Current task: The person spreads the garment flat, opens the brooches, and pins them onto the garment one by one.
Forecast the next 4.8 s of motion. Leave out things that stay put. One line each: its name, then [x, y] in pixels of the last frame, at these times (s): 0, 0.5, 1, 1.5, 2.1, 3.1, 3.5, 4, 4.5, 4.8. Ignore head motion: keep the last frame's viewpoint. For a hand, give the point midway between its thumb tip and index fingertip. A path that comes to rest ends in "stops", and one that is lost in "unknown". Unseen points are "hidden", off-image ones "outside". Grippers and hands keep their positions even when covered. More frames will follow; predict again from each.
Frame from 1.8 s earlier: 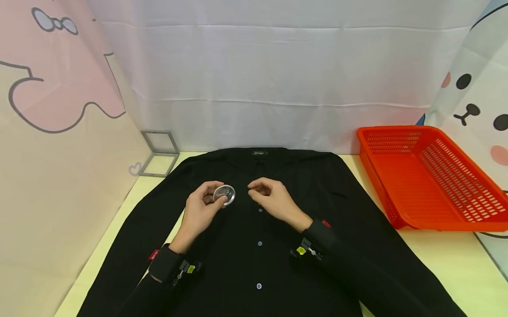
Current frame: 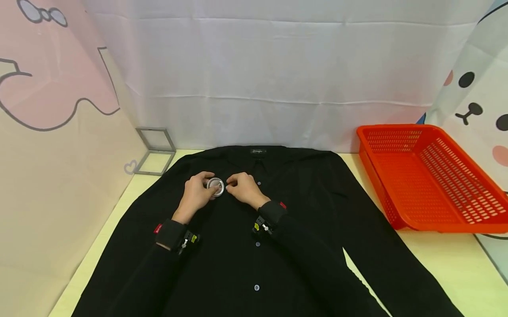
round pink pin badge: [215, 187] [217, 184] [219, 182] [222, 182] stops
left hand: [217, 181] [220, 180] [221, 180] [225, 181] stops

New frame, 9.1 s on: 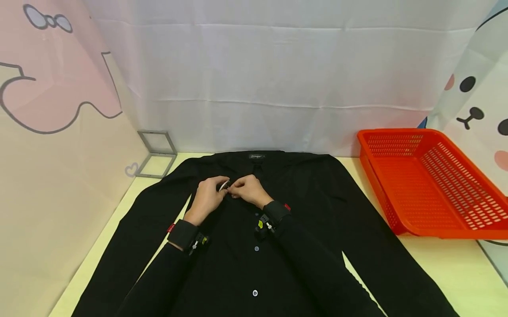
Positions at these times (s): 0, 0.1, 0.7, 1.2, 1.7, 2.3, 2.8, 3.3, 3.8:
left hand: [228, 184] [227, 183] [222, 182] [220, 182] [225, 181] [222, 204] [204, 207] [187, 212] unknown
right hand: [228, 190] [228, 190] [230, 196] [230, 200] [227, 188] [229, 189] [236, 173] [236, 172] unknown

